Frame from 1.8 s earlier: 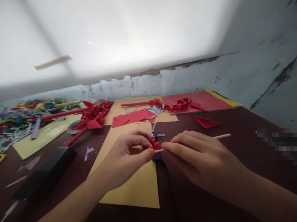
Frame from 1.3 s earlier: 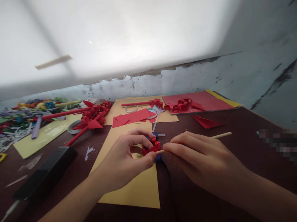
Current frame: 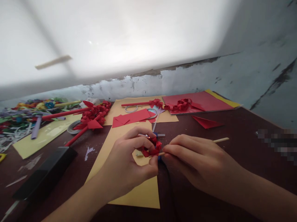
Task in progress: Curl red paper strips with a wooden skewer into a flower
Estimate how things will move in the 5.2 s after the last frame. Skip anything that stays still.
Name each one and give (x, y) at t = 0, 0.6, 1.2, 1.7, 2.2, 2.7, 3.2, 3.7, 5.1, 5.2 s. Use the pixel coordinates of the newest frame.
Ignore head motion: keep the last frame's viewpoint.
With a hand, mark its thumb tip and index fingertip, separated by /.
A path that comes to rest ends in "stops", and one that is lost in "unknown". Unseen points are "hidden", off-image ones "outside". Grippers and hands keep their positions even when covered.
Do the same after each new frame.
red curled paper flower: (152, 147) (152, 147) (153, 148) (153, 148) (153, 148) (155, 149) (155, 150) (156, 152) (158, 148) (157, 148)
left hand: (155, 157)/(155, 157) (154, 157)/(156, 156) (154, 157)/(157, 156) (155, 158)/(158, 157) (155, 156)/(158, 156) (156, 159)/(158, 159) (160, 162)/(160, 160) (162, 164)/(163, 156) (166, 155)/(162, 148) (165, 154)/(162, 147)
right hand: (167, 155)/(163, 155) (167, 155)/(163, 155) (172, 155)/(160, 157) (169, 157)/(165, 161) (169, 158)/(161, 158) (170, 158)/(160, 160) (171, 159)/(160, 160) (172, 157)/(159, 157) (174, 147)/(161, 145) (174, 147)/(160, 145)

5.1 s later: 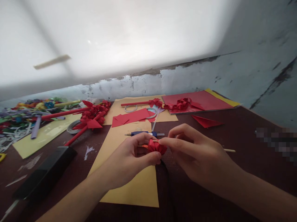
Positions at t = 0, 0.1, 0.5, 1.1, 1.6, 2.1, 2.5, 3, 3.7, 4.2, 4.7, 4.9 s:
left hand: (165, 153)/(161, 147) (164, 153)/(161, 146) (165, 154)/(161, 145) (162, 148)/(160, 145) (162, 150)/(162, 147) (163, 150)/(162, 146) (162, 150)/(160, 147) (161, 149)/(159, 145) (162, 148)/(161, 145) (161, 147)/(158, 140) (162, 147)/(158, 139) (161, 147)/(159, 142)

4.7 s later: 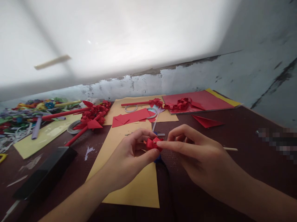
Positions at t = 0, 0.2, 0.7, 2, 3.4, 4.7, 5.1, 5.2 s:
red curled paper flower: (154, 144) (154, 145) (155, 149) (153, 148) (156, 153) stops
left hand: (163, 148)/(158, 140) (162, 147)/(159, 143) (157, 145)/(154, 157) (152, 141)/(155, 150) (155, 151)/(157, 159) (158, 147)/(158, 158) (154, 147)/(152, 155) (155, 148)/(152, 156)
right hand: (175, 147)/(156, 148) (174, 148)/(157, 148) (172, 160)/(156, 159) (174, 160)/(156, 160) (171, 157)/(162, 158) stops

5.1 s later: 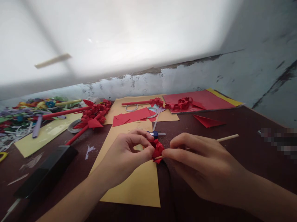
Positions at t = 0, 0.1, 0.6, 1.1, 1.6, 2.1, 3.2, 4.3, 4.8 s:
wooden skewer: (197, 147) (197, 147) (199, 146) (199, 147) (205, 146) (200, 145) (195, 146) (198, 148) (200, 146)
left hand: (156, 146)/(154, 154) (157, 148)/(153, 155) (162, 155)/(155, 159) (160, 154)/(159, 161) (159, 152)/(160, 158) (158, 152)/(160, 158) (161, 155)/(159, 156) (159, 152)/(158, 159) (160, 151)/(156, 157)
right hand: (174, 155)/(163, 157) (174, 156)/(163, 157) (173, 157)/(162, 158) (174, 156)/(159, 155) (174, 158)/(158, 155) (177, 153)/(156, 154) (176, 154)/(155, 155) (175, 156)/(161, 156) (172, 155)/(161, 153)

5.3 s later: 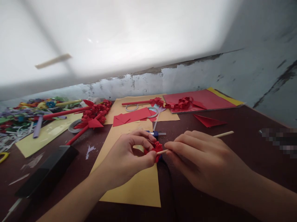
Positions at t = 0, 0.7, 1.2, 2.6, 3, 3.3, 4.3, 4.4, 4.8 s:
red curled paper flower: (156, 150) (157, 150) (158, 151) (162, 149) (160, 149) (158, 149) (155, 147) stops
wooden skewer: (195, 142) (195, 140) (188, 132) (175, 120) (179, 119) (185, 118) (188, 125) stops
left hand: (161, 153)/(155, 159) (161, 156)/(156, 162) (160, 153)/(161, 159) (172, 151)/(168, 161) (166, 153)/(166, 160) (159, 153)/(164, 159) (157, 153)/(159, 157) stops
right hand: (169, 152)/(166, 151) (170, 151)/(165, 151) (173, 151)/(168, 150) (168, 157)/(168, 156) (171, 150)/(169, 149) (171, 134)/(168, 145) (165, 137)/(172, 152) stops

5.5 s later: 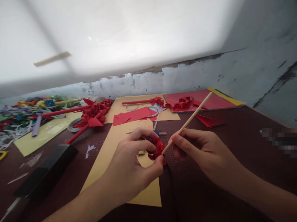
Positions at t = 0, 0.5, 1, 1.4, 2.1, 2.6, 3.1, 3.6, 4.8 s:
red curled paper flower: (158, 150) (157, 150) (157, 152) (157, 152) (156, 153) (157, 153) (156, 153) (156, 152) (162, 145)
wooden skewer: (187, 123) (188, 126) (187, 128) (187, 128) (187, 129) (188, 129) (188, 129) (188, 128) (188, 140)
left hand: (158, 155)/(159, 162) (158, 156)/(160, 161) (160, 161)/(162, 164) (160, 161)/(160, 165) (160, 164)/(156, 167) (161, 164)/(156, 167) (161, 164)/(156, 167) (161, 163)/(157, 165) (166, 150)/(174, 146)
right hand: (168, 139)/(175, 153) (166, 141)/(174, 158) (166, 142)/(170, 158) (167, 140)/(171, 158) (167, 143)/(171, 159) (168, 142)/(171, 158) (167, 142)/(170, 157) (169, 140)/(170, 156) (167, 151)/(173, 154)

